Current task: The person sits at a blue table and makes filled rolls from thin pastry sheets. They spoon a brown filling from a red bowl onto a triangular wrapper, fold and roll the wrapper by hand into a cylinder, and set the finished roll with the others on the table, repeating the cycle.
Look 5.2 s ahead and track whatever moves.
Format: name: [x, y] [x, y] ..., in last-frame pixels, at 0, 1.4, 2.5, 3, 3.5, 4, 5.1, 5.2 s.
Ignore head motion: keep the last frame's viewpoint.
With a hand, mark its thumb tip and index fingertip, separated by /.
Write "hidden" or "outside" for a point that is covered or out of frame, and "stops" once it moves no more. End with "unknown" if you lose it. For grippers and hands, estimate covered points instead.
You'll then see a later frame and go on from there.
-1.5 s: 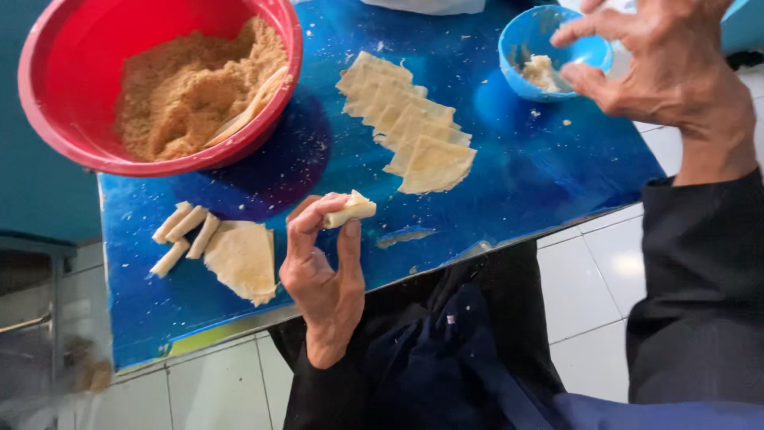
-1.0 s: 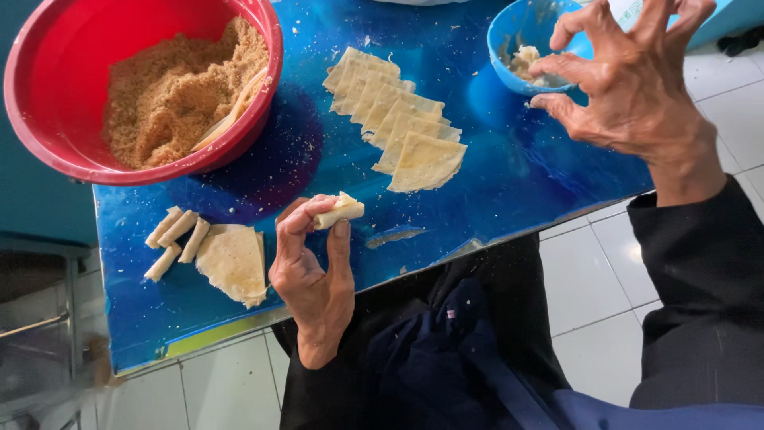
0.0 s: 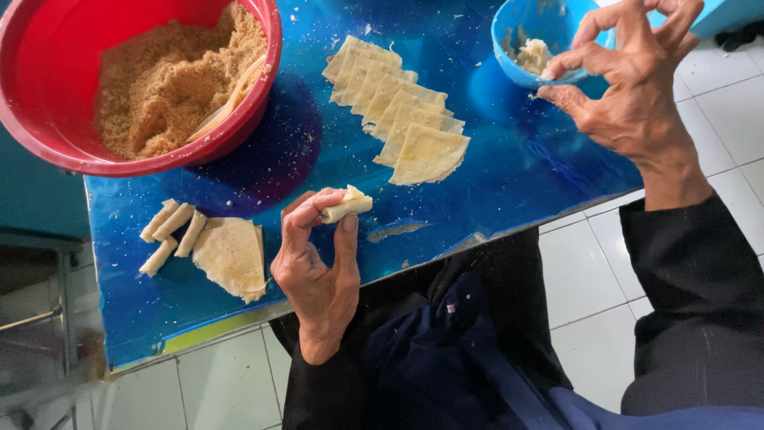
rolled pastry cylinder: [347, 207] [470, 187] [495, 192] [493, 191] [499, 197] [500, 199] [516, 204] [515, 203]
left hand: [353, 211]/[337, 196] [477, 191]/[469, 177] [503, 197]/[496, 185] [499, 193]/[490, 182] [506, 201]/[499, 187] [505, 202]/[495, 191] [526, 210]/[512, 196] [523, 208]/[513, 195]
right hand: [551, 102]/[560, 90] [485, 193]/[490, 170] [502, 198]/[513, 180] [510, 196]/[521, 187] [510, 208]/[512, 189] [512, 206]/[515, 197] [520, 208]/[528, 192] [523, 208]/[536, 197]

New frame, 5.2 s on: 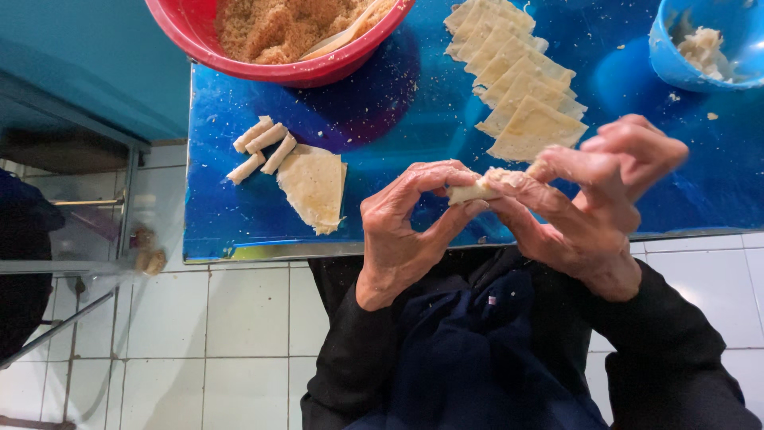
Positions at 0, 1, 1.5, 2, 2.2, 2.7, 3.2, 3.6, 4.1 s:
rolled pastry cylinder: [474, 191] [500, 199] [232, 109] [250, 131] [255, 139] stops
triangular pastry wrapper: [535, 129] [535, 129] [535, 129] [535, 129] [535, 129] [564, 125] [567, 118] [598, 94] [642, 93]
left hand: [484, 202]/[468, 176] [492, 207]/[472, 182] [242, 112]/[223, 107] [234, 146]/[233, 133] [239, 141]/[221, 122] [517, 217]/[524, 151] [515, 199]/[526, 130] [510, 197]/[517, 142] [543, 196]/[535, 141]
right hand: [487, 202]/[511, 191] [575, 186]/[580, 162] unknown

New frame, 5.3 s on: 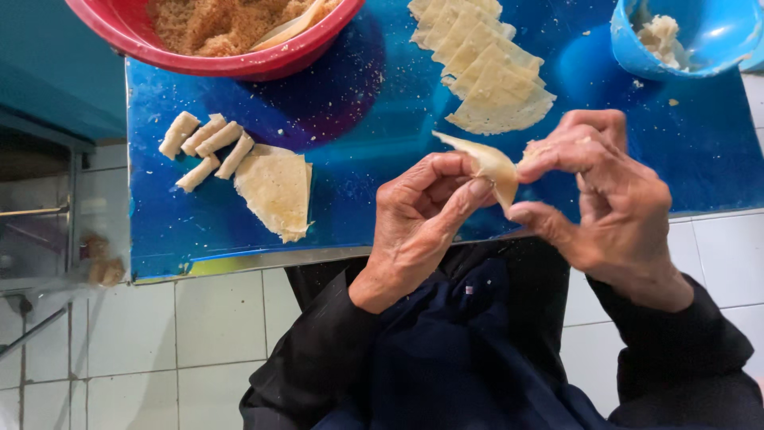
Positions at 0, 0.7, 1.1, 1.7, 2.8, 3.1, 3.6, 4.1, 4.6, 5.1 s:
triangular pastry wrapper: [492, 165] [506, 176] [510, 177] [517, 195] [515, 199] [508, 188] [482, 146] [382, 158] [393, 168] [393, 168]
triangular pastry wrapper: hidden hidden hidden hidden [498, 210] [455, 207] [345, 238] [268, 248] [279, 214] [226, 191]
left hand: [481, 188]/[484, 168] [499, 208]/[499, 167] [513, 218]/[512, 178] [509, 221]/[514, 183] [482, 210]/[480, 194] [424, 207]/[424, 195] [316, 227]/[312, 215] [247, 243]/[239, 235] [267, 196]/[256, 180] [287, 188]/[229, 129]
right hand: [511, 215]/[522, 171] [520, 213]/[535, 192] [524, 218]/[543, 203] [538, 215]/[546, 211] [531, 211]/[527, 196] [544, 188]/[530, 190] [501, 141]/[493, 136] [406, 183]/[412, 165] [472, 163]/[471, 134] [369, 43]/outside

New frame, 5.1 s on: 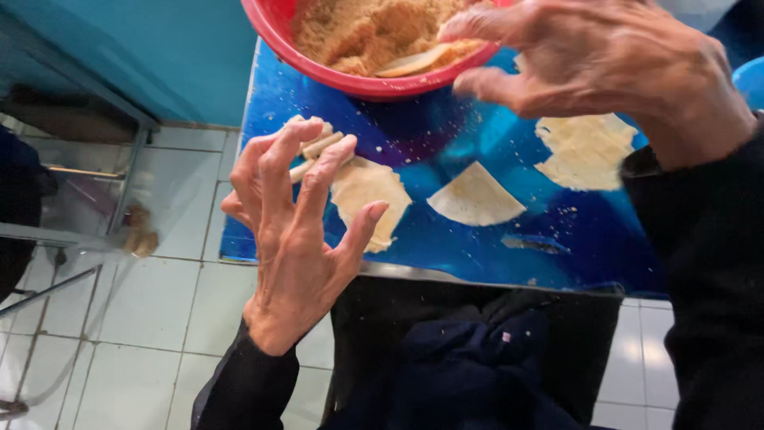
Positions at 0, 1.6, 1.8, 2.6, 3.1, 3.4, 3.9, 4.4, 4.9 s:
white plastic spoon: [423, 59] [479, 30] [483, 51] [508, 180] [499, 198] [499, 196] [506, 196] [495, 215] hidden
left hand: [385, 206]/[356, 143] [406, 206]/[391, 168] [433, 231]/[406, 180] [446, 239]/[421, 204] [426, 232]/[420, 213] [427, 231]/[416, 206] [426, 230]/[417, 212] [428, 236]/[413, 209] [420, 227]/[415, 227]
right hand: [483, 87]/[474, 31] [570, 25]/outside unknown

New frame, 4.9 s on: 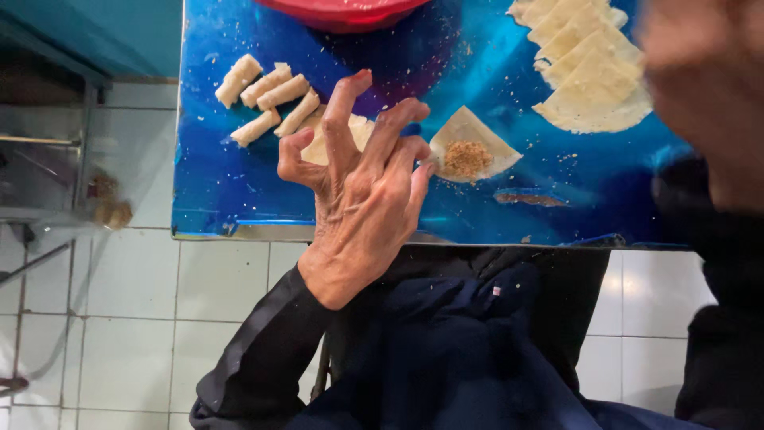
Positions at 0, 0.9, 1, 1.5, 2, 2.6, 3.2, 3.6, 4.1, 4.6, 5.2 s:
triangular pastry wrapper: [469, 148] [468, 146] [468, 147] [457, 145] [459, 143] [466, 138] [463, 135] [458, 134] [461, 129] [463, 125] [450, 110]
left hand: [417, 170]/[412, 170] [442, 165]/[446, 127] [441, 166]/[445, 124] [423, 166]/[435, 151] [424, 159]/[422, 159] [434, 143]/[443, 133] [429, 146]/[457, 113] [430, 145]/[454, 118] [437, 140]/[448, 114] [428, 131]/[443, 118] [390, 135]/[422, 82]
right hand: [637, 44]/[640, 31] [512, 163]/[518, 142] [513, 160]/[512, 143] [480, 174]/[465, 149] [465, 202]/[459, 153] [475, 158]/[470, 133] [475, 174]/[467, 137] [473, 160]/[471, 132] [468, 145]/[472, 130] [474, 142]/[480, 124] [496, 145]/[491, 113]

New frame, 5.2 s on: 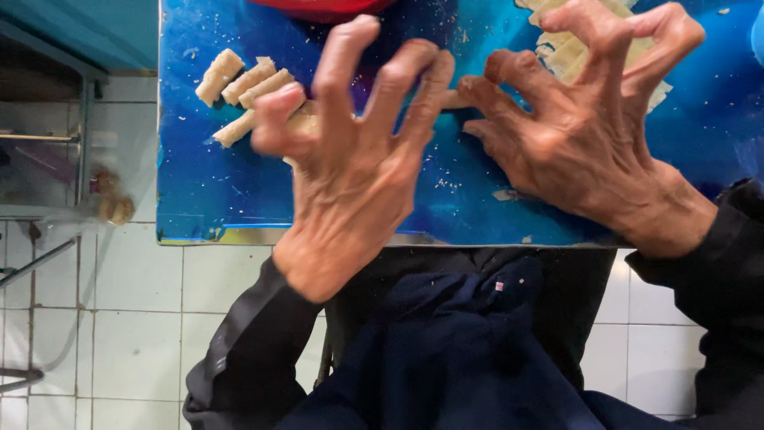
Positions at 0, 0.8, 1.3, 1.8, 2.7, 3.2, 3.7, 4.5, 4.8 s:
triangular pastry wrapper: [454, 99] [457, 162] [490, 218] [558, 215] [537, 177] [536, 168] [532, 160] [545, 176] [549, 177]
left hand: [390, 128]/[423, 71] [435, 197]/[423, 135] [497, 232]/[482, 200] [547, 224]/[556, 194] [525, 190]/[529, 162] [523, 180]/[525, 153] [537, 173]/[530, 145] [548, 189]/[538, 160] [548, 192]/[548, 165]
right hand: [502, 136]/[496, 102] [472, 177]/[470, 143] [492, 229]/[512, 203] outside [761, 110]/outside [652, 192]/[689, 169] [553, 178]/[570, 152] [559, 189]/[575, 179] [555, 189]/[584, 164]

